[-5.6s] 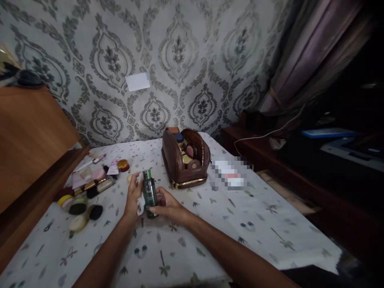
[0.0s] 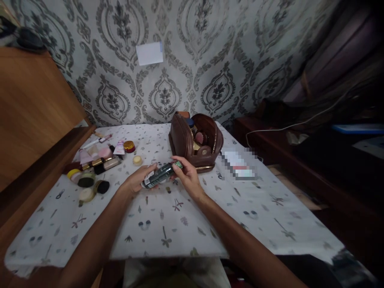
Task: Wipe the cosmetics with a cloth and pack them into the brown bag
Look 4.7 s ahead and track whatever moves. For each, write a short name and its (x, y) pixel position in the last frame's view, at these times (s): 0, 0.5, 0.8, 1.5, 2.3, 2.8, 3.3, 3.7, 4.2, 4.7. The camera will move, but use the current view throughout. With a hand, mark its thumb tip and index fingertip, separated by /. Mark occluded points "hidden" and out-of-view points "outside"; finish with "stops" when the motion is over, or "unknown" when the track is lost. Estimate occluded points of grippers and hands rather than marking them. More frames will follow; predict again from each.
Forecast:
dark green bottle: (160, 175) (154, 186) (153, 190) (158, 186) (155, 172) (203, 173) (236, 163) (249, 130) (205, 121) hidden
white cloth: (144, 184) (156, 178) (160, 175) (149, 196) (135, 184) (168, 166) (177, 169) (190, 151) stops
left hand: (159, 162)/(159, 173) (160, 164)/(165, 174) (164, 159)/(168, 167) (161, 204)/(161, 187) (139, 167)/(138, 166) (179, 151)/(174, 161) (188, 148)/(186, 149) (200, 143)/(195, 142) (193, 147)/(196, 142) (193, 147)/(197, 142)
right hand: (173, 165)/(170, 158) (164, 174)/(162, 165) (164, 176)/(164, 165) (164, 176)/(165, 169) (172, 171)/(170, 167) (237, 191)/(235, 173) (254, 183)/(259, 167) (263, 142)/(268, 132) (205, 118)/(205, 115) (193, 121)/(186, 120)

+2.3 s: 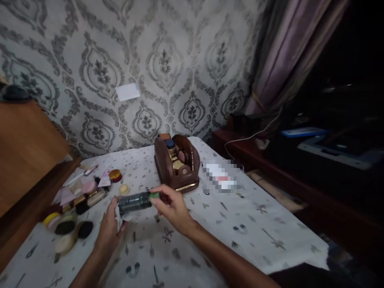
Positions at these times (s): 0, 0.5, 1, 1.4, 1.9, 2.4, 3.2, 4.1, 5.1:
dark green bottle: (136, 202) (178, 196) (198, 183) (205, 152) (178, 143) hidden hidden hidden hidden
white cloth: (118, 218) (149, 193) (158, 195) (168, 174) (168, 174) (167, 175) (167, 176) (154, 191) (130, 199)
left hand: (121, 198)/(121, 197) (158, 176)/(155, 186) (166, 171)/(165, 172) (176, 165)/(174, 164) (172, 169)/(175, 163) (172, 169)/(175, 163) (172, 170)/(176, 163) (159, 188)/(162, 182) (130, 197)/(133, 196)
right hand: (150, 199)/(149, 194) (202, 211)/(198, 193) (217, 200)/(217, 184) (218, 161)/(219, 152) (178, 142)/(177, 139) (171, 143)/(165, 143) (169, 147)/(166, 139) (171, 141)/(170, 145) (115, 181)/(118, 170)

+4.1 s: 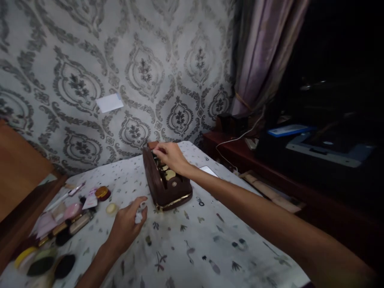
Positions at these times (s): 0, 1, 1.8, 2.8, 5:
white cloth: (140, 211) (117, 221) (88, 221) (110, 232) hidden
red jar with gold lid: (103, 194) (100, 193) (110, 199) (121, 219) (119, 227)
left hand: (145, 207)/(149, 199) (116, 218)/(120, 217) (91, 211)/(95, 207) (121, 219)/(125, 211) unknown
right hand: (155, 152)/(155, 157) (101, 200)/(104, 187) (106, 202)/(113, 194) (129, 215)/(124, 218) (114, 237)/(119, 215)

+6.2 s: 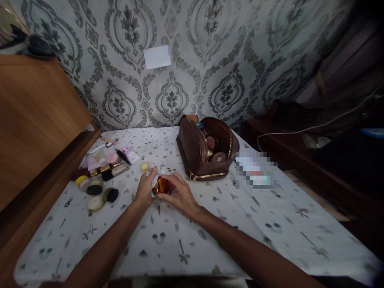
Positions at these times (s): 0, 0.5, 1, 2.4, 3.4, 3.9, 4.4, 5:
white cloth: (153, 190) (152, 181) (158, 182) (177, 184) (181, 186) (185, 188) (187, 188) (185, 185)
red jar with gold lid: (161, 186) (160, 181) (165, 178) (181, 161) (213, 126) (204, 131) stops
left hand: (158, 166)/(156, 171) (150, 163)/(156, 169) (172, 184)/(165, 168) (174, 151)/(184, 170) (180, 172)/(180, 178) (185, 177)/(184, 183) (185, 178)/(184, 184) (187, 174)/(184, 183)
right hand: (157, 195)/(159, 176) (162, 187)/(162, 175) (173, 170)/(164, 181) (185, 173)/(183, 151) (212, 134)/(213, 125) (203, 139)/(205, 135) (202, 131)/(205, 128) (200, 146)/(211, 160)

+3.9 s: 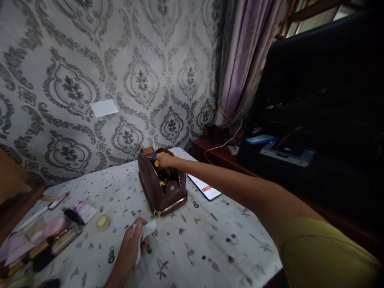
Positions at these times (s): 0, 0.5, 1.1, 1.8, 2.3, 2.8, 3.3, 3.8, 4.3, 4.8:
white cloth: (146, 233) (148, 232) (142, 230) (48, 223) (41, 216) (126, 222) (120, 232) (109, 249) (109, 244) (110, 248)
round pink jar: (55, 227) (55, 227) (55, 227) hidden hidden (134, 218) (129, 223) (125, 230) (124, 234) (123, 228)
left hand: (142, 220)/(146, 226) (142, 222)/(146, 227) (141, 217)/(143, 227) (57, 224)/(53, 219) (55, 215)/(43, 214) (133, 222)/(128, 209) (122, 220)/(128, 211) (111, 215)/(127, 211) (114, 216)/(117, 222) (110, 215)/(118, 215)
right hand: (157, 170)/(159, 166) (154, 163)/(157, 160) (140, 187)/(154, 197) (114, 238)/(123, 251) (117, 241)/(126, 253) (136, 215)/(130, 215) (123, 233)/(123, 218) (125, 229)/(123, 214) (116, 252)/(123, 229) (122, 237)/(126, 224)

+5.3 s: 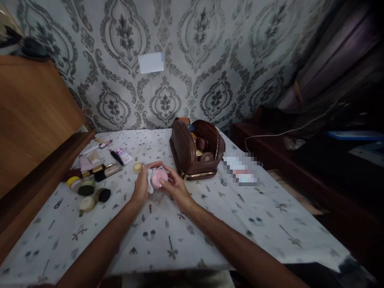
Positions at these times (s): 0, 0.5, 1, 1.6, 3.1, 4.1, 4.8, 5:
round pink jar: (159, 178) (157, 179) (158, 179) (156, 183) (157, 185) (155, 181) (154, 184) (152, 185)
left hand: (143, 162)/(159, 164) (151, 164)/(158, 163) (156, 168)/(163, 168) (152, 166)/(154, 174) (151, 166)/(156, 169) (152, 162)/(158, 169) (150, 164)/(152, 169) (149, 165)/(150, 169)
right hand: (160, 179)/(161, 168) (157, 183)/(158, 172) (164, 176)/(169, 175) (156, 185)/(159, 178) (150, 196)/(154, 175) (154, 190)/(156, 173) (158, 181)/(155, 176) (160, 179)/(159, 179)

